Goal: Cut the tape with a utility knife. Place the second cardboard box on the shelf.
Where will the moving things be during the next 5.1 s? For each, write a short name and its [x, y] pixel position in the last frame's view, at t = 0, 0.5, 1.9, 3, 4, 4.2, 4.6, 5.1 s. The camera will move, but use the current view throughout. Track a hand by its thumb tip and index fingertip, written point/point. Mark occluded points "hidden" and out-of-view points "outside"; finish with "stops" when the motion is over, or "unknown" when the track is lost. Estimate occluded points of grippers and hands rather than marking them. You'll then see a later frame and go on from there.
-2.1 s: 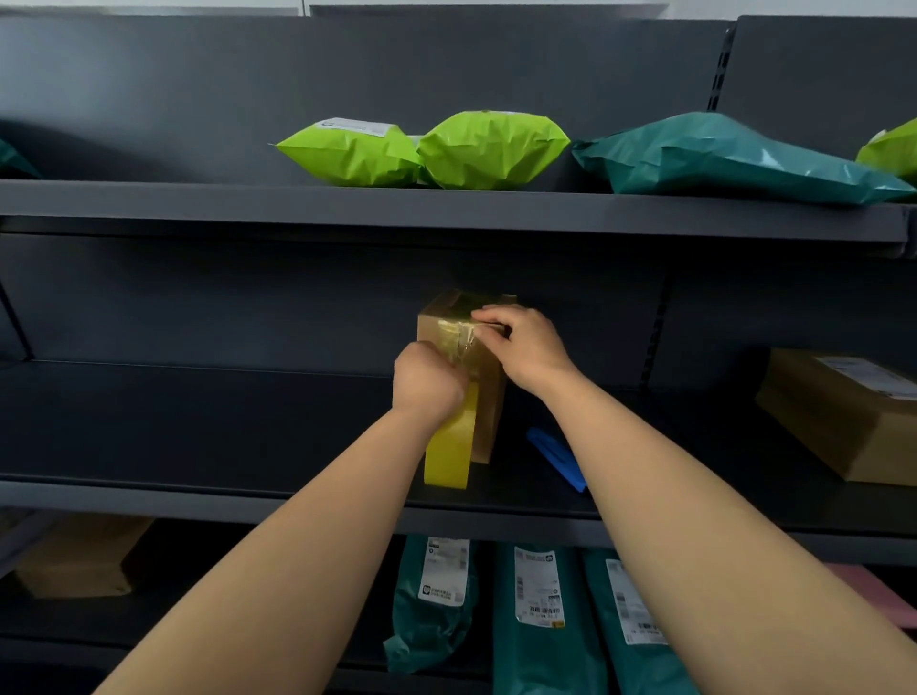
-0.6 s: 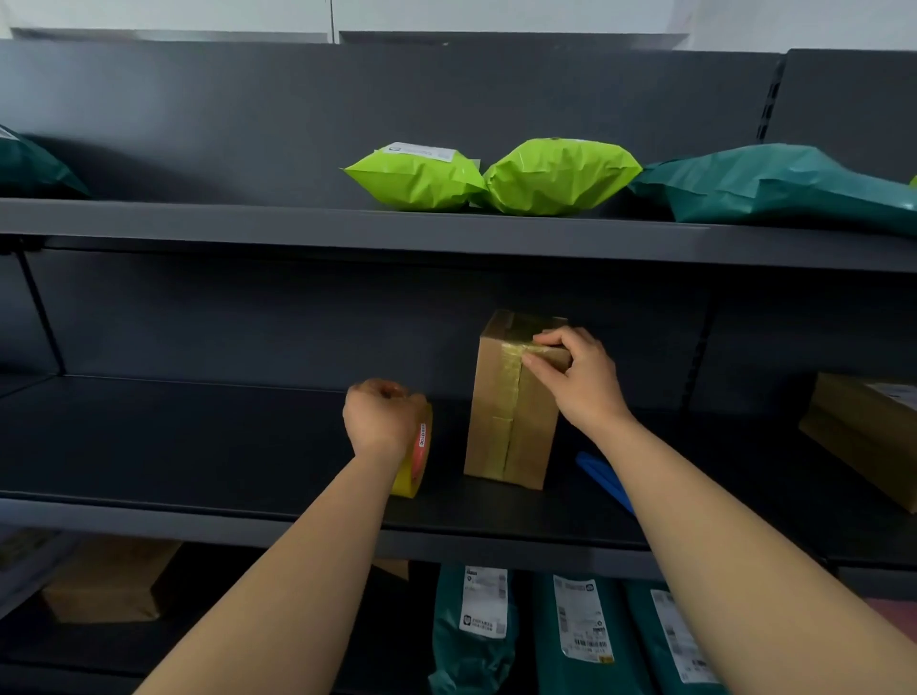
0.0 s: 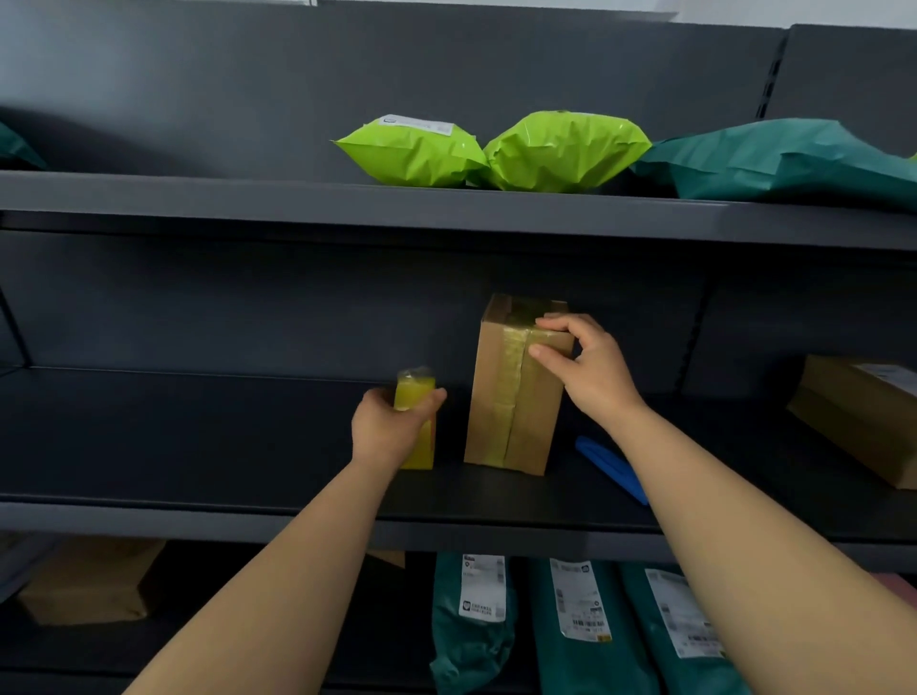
yellow tape roll: [417, 418] [417, 415] [402, 445] stops
taped cardboard box with label: [517, 385] [516, 384] [510, 387] [553, 454] [757, 434] [797, 428] [758, 425] [766, 419]
left hand: [442, 390]/[406, 395] [455, 428]/[408, 410] [500, 325]/[502, 309] [494, 402]/[454, 373] [752, 427]/[732, 385] [813, 419]/[788, 381] [782, 407]/[767, 393] [787, 395]/[762, 401]
right hand: [530, 346]/[531, 323] [543, 345]/[533, 319] [539, 371]/[552, 316] [578, 410]/[583, 381] outside/[860, 440] outside/[914, 426] [892, 394]/[853, 413] [868, 409]/[871, 426]

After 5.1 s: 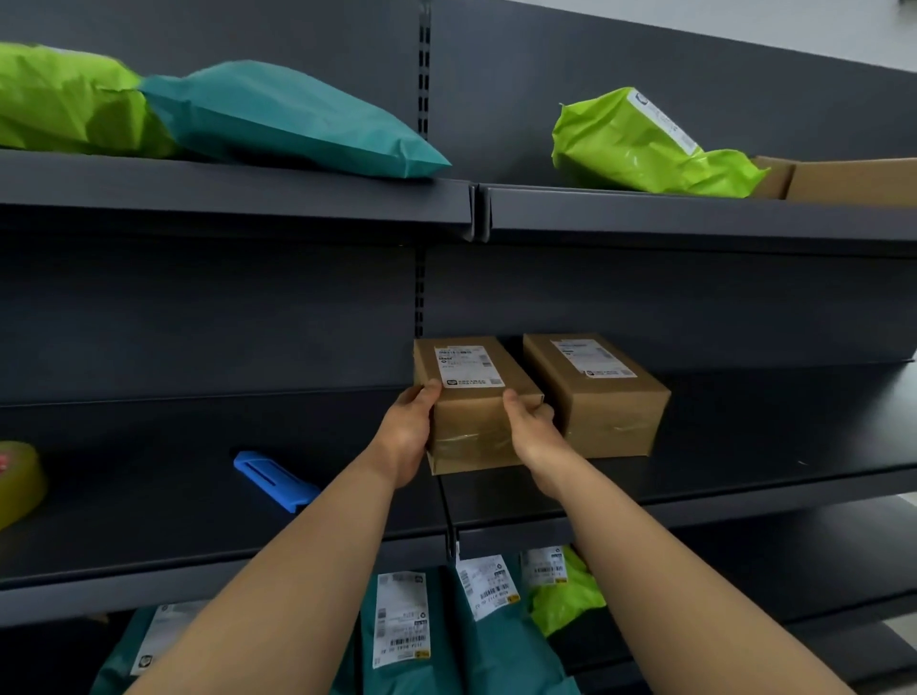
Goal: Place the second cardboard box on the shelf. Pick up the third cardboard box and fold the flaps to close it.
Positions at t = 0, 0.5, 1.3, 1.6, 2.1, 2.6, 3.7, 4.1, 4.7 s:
left hand: [441, 380]/[440, 387] [444, 376]/[445, 384] [410, 403]/[409, 400] [323, 540]/[345, 534] outside outside outside outside outside
right hand: [513, 388]/[539, 402] [517, 385]/[539, 409] [505, 401]/[553, 415] [434, 532]/[479, 533] outside outside outside outside outside

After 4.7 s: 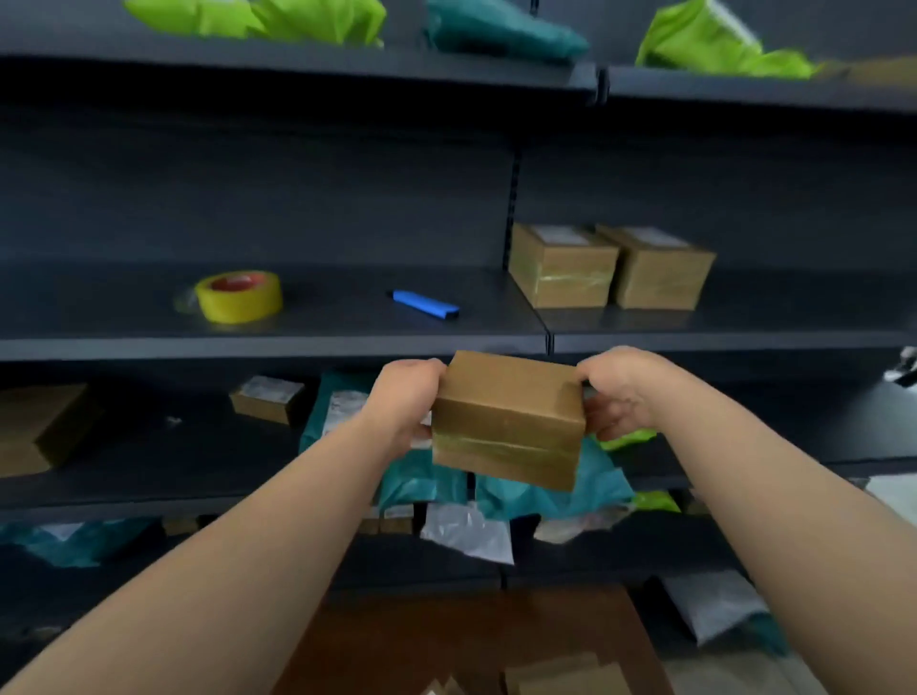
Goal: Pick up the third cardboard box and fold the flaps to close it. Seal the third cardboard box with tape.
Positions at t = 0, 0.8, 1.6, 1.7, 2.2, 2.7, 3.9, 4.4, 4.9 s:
small cardboard box with flaps and label: [509, 418] [387, 256] [338, 242] [337, 239] [339, 241] [334, 240] [344, 270] [331, 265] [328, 252]
left hand: [442, 374]/[453, 376] [351, 238]/[337, 247] [335, 229]/[312, 223] [333, 227]/[314, 214] [329, 259]/[327, 231] [329, 244]/[329, 238] [307, 241]/[310, 231] [275, 231]/[278, 232] [162, 276]/[175, 279]
right hand: [583, 381]/[572, 401] [455, 232]/[441, 215] [379, 223]/[381, 226] [389, 231]/[380, 232] [374, 236]/[367, 246] [352, 216]/[375, 205] [391, 242]/[403, 228] [364, 213]/[368, 212] [223, 283]/[225, 270]

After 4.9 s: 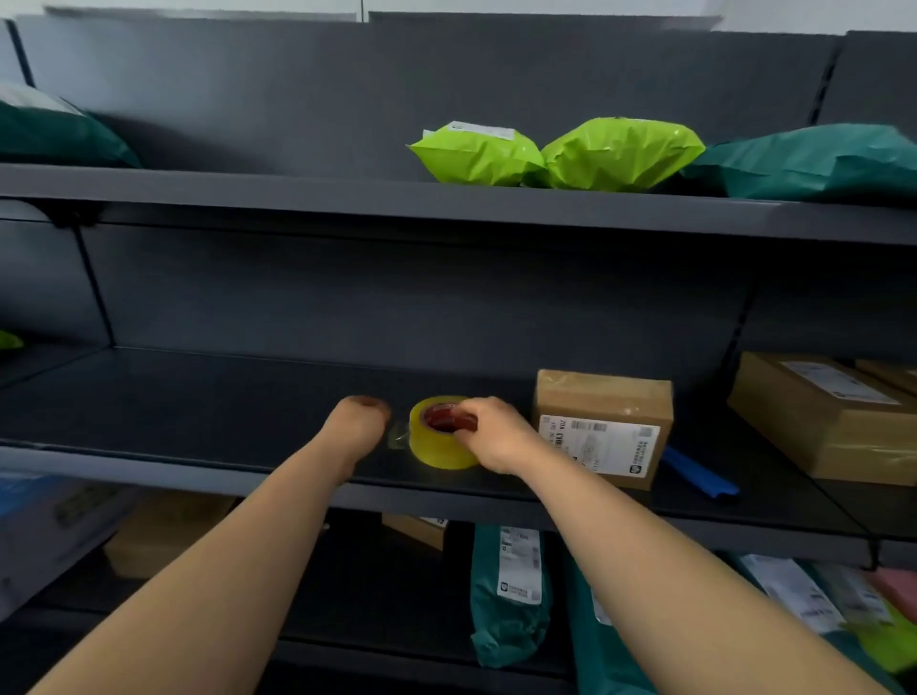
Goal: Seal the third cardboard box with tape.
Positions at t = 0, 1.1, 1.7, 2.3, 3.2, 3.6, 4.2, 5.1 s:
yellow tape roll: [446, 431] [528, 414] [668, 462] [716, 483] [742, 500] [756, 490] [740, 449] [615, 353]
left hand: [386, 414]/[395, 415] [457, 373]/[461, 375] [594, 423]/[584, 438] [593, 430]/[600, 455] [639, 444]/[639, 462] [633, 424]/[624, 435] [629, 397]/[628, 400] [540, 354]/[529, 353]
right hand: [453, 430]/[448, 408] [549, 396]/[527, 386] [682, 444]/[646, 428] [729, 472]/[684, 449] [741, 472]/[697, 460] [744, 488]/[707, 456] [733, 464]/[716, 418] [633, 351]/[638, 320]

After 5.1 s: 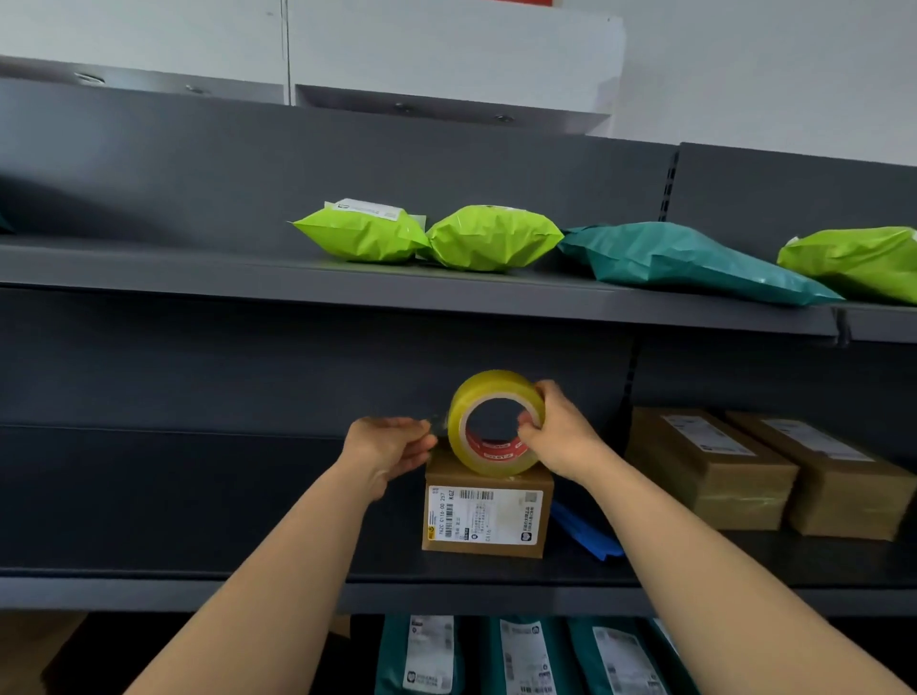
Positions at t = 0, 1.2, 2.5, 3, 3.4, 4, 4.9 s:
yellow tape roll: [496, 423] [520, 406] [519, 418] [522, 418] [538, 417] [565, 440] [552, 476]
small cardboard box with flaps and label: [487, 503] [487, 503] [510, 498] [509, 499] [495, 495] [469, 499] [452, 488]
left hand: [429, 424]/[420, 423] [441, 427]/[425, 426] [438, 470]/[445, 475] [455, 467]/[445, 437] [477, 492]/[462, 424] [445, 506]/[433, 437] [426, 490]/[412, 428]
right hand: [518, 417]/[523, 386] [549, 384]/[556, 365] [547, 397]/[543, 368] [548, 399]/[547, 366] [556, 394]/[548, 359] [586, 413]/[549, 386] [569, 454]/[532, 428]

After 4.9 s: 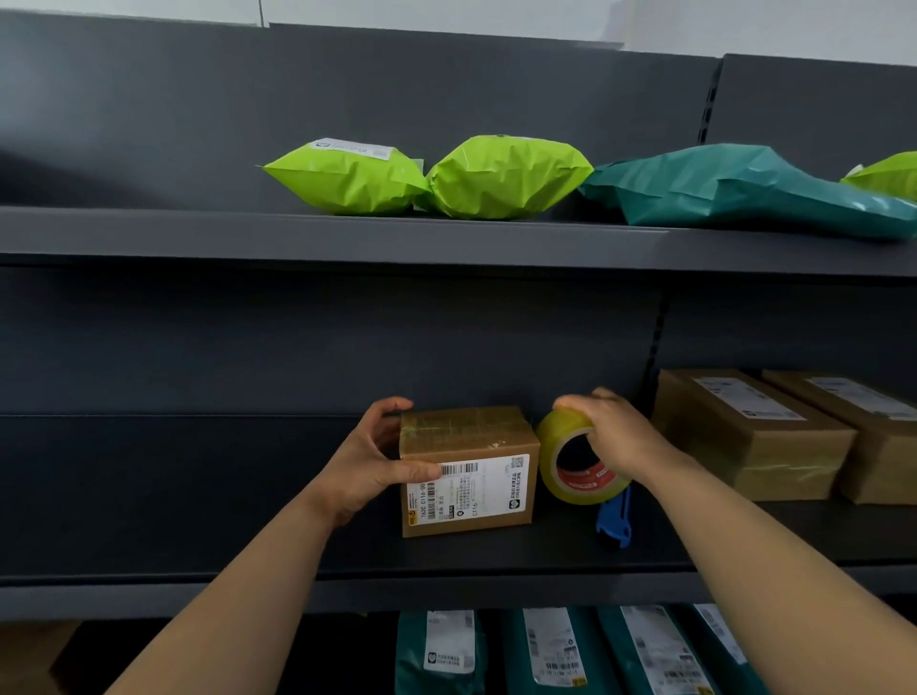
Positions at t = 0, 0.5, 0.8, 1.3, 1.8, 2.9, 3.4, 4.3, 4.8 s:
yellow tape roll: [583, 456] [577, 468] [588, 464] [588, 464] [588, 464] [588, 464] [588, 458] [583, 422] [569, 461]
left hand: [439, 476]/[419, 405] [441, 481]/[417, 409] [441, 483]/[422, 417] [444, 483]/[427, 424] [471, 440]/[468, 402] [448, 458]/[417, 403] [537, 473]/[512, 389] [465, 457]/[436, 404] [459, 459]/[431, 405]
right hand: [597, 427]/[553, 398] [562, 440]/[549, 383] [484, 417]/[467, 381] [492, 437]/[479, 408] [484, 444]/[477, 406] [534, 431]/[535, 373] [598, 438]/[576, 403] [591, 395]/[571, 356] [578, 434]/[561, 397]

